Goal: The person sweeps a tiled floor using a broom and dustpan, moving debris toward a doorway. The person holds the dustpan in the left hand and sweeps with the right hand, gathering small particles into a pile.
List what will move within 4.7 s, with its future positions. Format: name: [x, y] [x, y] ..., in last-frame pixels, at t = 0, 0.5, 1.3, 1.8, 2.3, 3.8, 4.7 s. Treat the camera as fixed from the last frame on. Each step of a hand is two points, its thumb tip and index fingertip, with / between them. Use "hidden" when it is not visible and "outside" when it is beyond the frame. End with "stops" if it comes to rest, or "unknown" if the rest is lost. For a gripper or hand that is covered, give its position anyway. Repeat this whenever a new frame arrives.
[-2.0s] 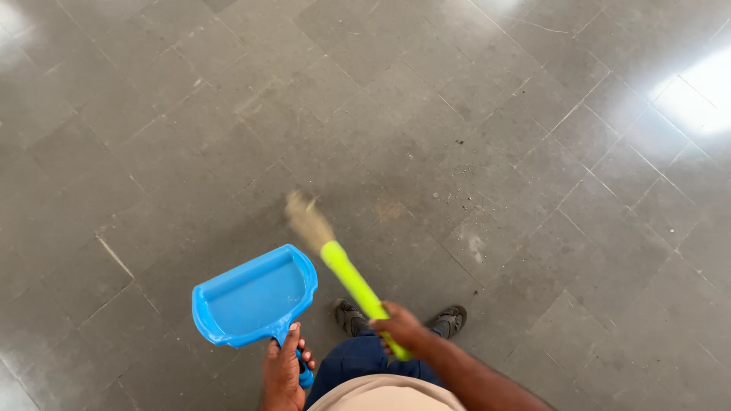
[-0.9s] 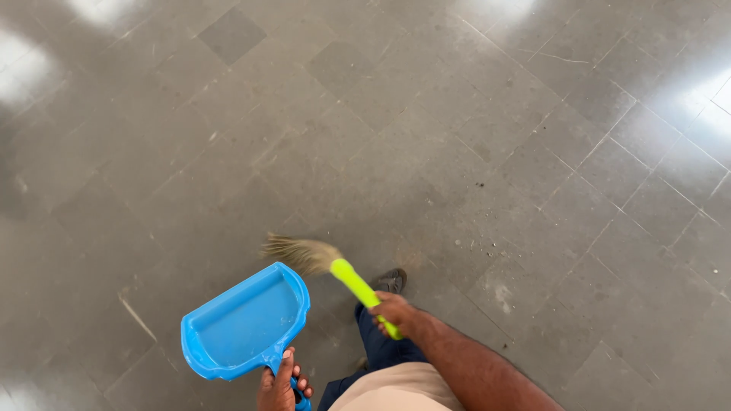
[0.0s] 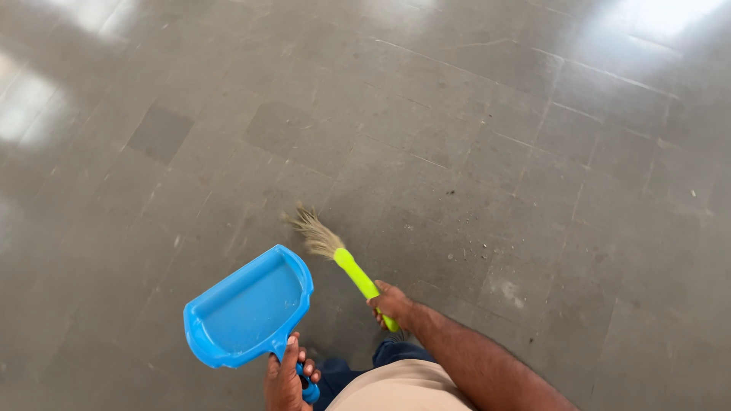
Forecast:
blue plastic dustpan: [251, 312] [243, 237] [211, 194] hidden hidden [407, 201] [494, 164]
grass broom with lime green handle: [345, 259] [434, 228] [361, 221] [257, 188] [417, 212] [496, 314] [505, 368]
left hand: [293, 336]/[296, 337] [269, 272]/[272, 274] [229, 230]/[234, 235] unknown
right hand: [369, 304]/[375, 286] [428, 292]/[443, 279] [346, 309]/[368, 298] [265, 228]/[271, 218] [397, 247]/[402, 244] [493, 376]/[505, 368] [430, 383]/[443, 402]

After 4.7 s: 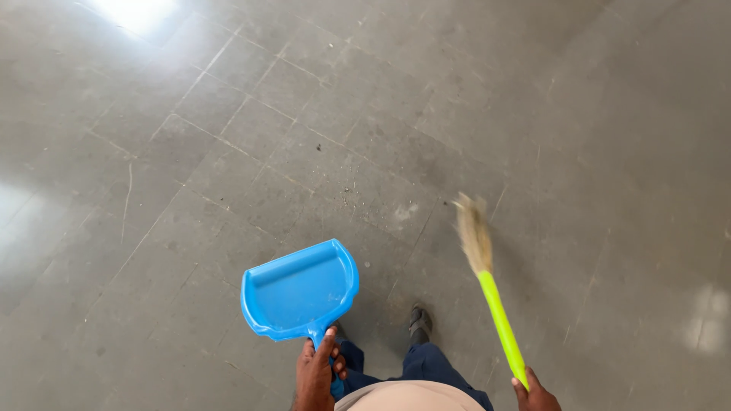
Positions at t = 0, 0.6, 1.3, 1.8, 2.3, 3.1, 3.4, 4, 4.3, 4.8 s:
blue plastic dustpan: [302, 296] [251, 293] [256, 284] [280, 270] [288, 249] [338, 192] [318, 212] [295, 208] [247, 219] [199, 232]
grass broom with lime green handle: [488, 284] [354, 243] [398, 290] [414, 221] [483, 275] [515, 175] [515, 207] [409, 140] [428, 218] [314, 187]
left hand: [332, 331]/[334, 334] [279, 325]/[277, 330] [283, 319]/[281, 325] [304, 306]/[299, 313] [311, 283]/[311, 287] [368, 220]/[367, 227] [352, 239]/[350, 245] [327, 239]/[327, 246] [277, 249]/[279, 256] [230, 259]/[234, 265]
right hand: [506, 369]/[520, 353] [375, 300]/[378, 300] [411, 345]/[418, 348] [415, 314]/[436, 304] [463, 312]/[467, 319] [520, 253]/[537, 238] [512, 247]/[520, 252] [430, 215]/[443, 196] [430, 282]/[445, 267] [323, 246]/[339, 230]

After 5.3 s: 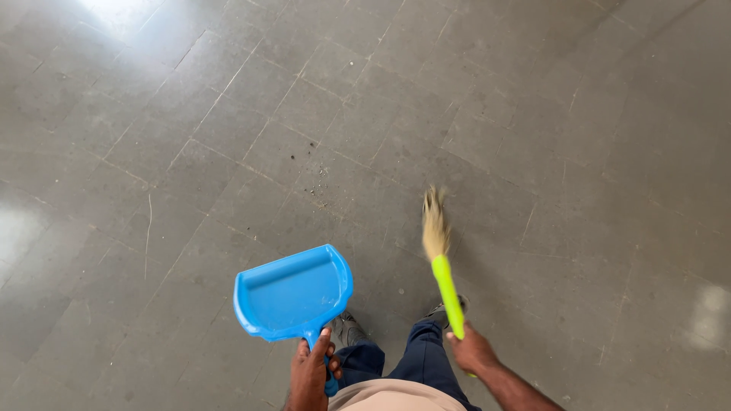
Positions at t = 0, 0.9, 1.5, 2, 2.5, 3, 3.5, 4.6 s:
blue plastic dustpan: [295, 298] [359, 258] [414, 223] [438, 206] [444, 193] [425, 133] [418, 103] [445, 99]
grass broom with lime green handle: [442, 267] [507, 236] [469, 203] [564, 219] [487, 170] [551, 188] [465, 124] [526, 89]
left hand: [327, 328]/[326, 334] [377, 293]/[375, 302] [439, 257]/[433, 269] [467, 237]/[461, 250] [475, 227]/[468, 239] [452, 167]/[446, 179] [440, 136]/[432, 147] [473, 127]/[469, 138]
right hand: [449, 335]/[462, 324] [505, 317]/[511, 317] [509, 280]/[513, 272] [560, 262]/[562, 268] [521, 241]/[532, 219] [548, 235]/[552, 234] [494, 194]/[509, 175] [558, 154]/[567, 137]

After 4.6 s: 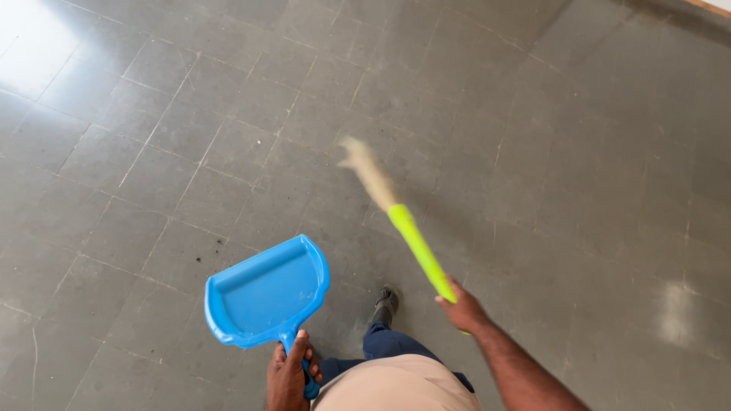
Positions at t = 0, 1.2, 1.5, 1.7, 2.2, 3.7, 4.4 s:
blue plastic dustpan: [270, 297] [281, 286] [280, 280] [291, 251] [288, 155] [290, 93] [337, 39]
grass broom with lime green handle: [401, 218] [468, 189] [413, 220] [368, 214] [470, 140] [373, 104] [468, 36]
left hand: [302, 332]/[302, 340] [323, 306]/[326, 316] [328, 295]/[329, 305] [336, 271]/[337, 280] [325, 180]/[324, 191] [331, 103]/[332, 114] [375, 50]/[377, 61]
right hand: [436, 299]/[448, 273] [481, 255]/[492, 239] [442, 264]/[444, 253] [419, 254]/[418, 233] [477, 202]/[485, 192] [422, 126]/[419, 114] [483, 72]/[488, 73]

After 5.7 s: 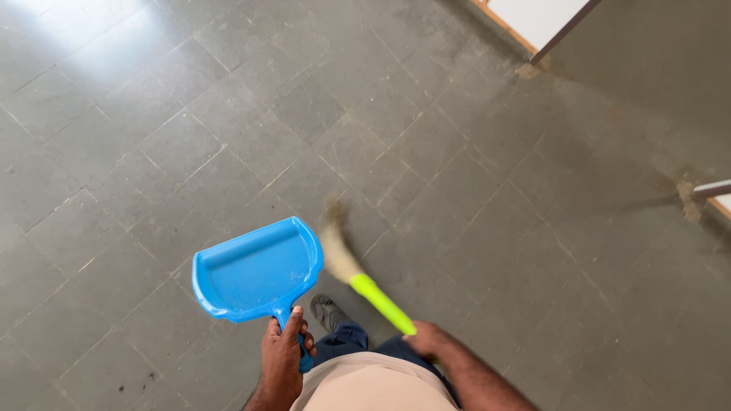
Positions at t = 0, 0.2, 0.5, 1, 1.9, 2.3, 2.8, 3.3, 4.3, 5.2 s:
blue plastic dustpan: [259, 275] [268, 258] [265, 249] [305, 225] [353, 172] [354, 134] [310, 73] [291, 34] outside outside
grass broom with lime green handle: [364, 284] [345, 255] [442, 198] [370, 222] [429, 167] [396, 112] [445, 93] [348, 62] outside [381, 9]
left hand: [299, 309]/[297, 319] [306, 292]/[304, 301] [306, 277]/[306, 287] [348, 243]/[350, 253] [393, 187]/[394, 199] [395, 152]/[395, 164] [349, 90]/[350, 102] [329, 50]/[330, 62] outside outside
right hand: [406, 336]/[409, 328] [407, 312]/[411, 288] [469, 278]/[480, 259] [431, 250]/[426, 236] [475, 205]/[472, 186] [465, 167]/[464, 140] [471, 132]/[477, 123] [419, 92]/[414, 73] [452, 25]/[448, 14] [431, 16]/[428, 18]

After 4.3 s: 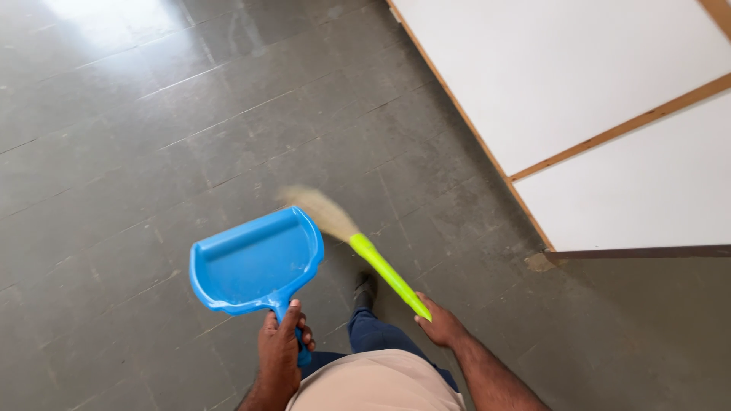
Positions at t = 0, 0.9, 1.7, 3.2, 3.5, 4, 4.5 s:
blue plastic dustpan: [258, 266] [235, 265] [156, 157] [138, 29] outside outside outside
grass broom with lime green handle: [362, 244] [355, 244] [407, 148] [262, 61] [342, 1] [308, 9] outside
left hand: [297, 303]/[295, 312] [282, 283]/[284, 294] [203, 182]/[206, 193] [181, 41]/[187, 54] outside/[190, 11] outside/[188, 7] outside
right hand: [419, 318]/[422, 292] [404, 283]/[406, 270] [408, 190]/[414, 197] [329, 79]/[328, 68] [372, 51]/[381, 37] [333, 35]/[340, 33] outside

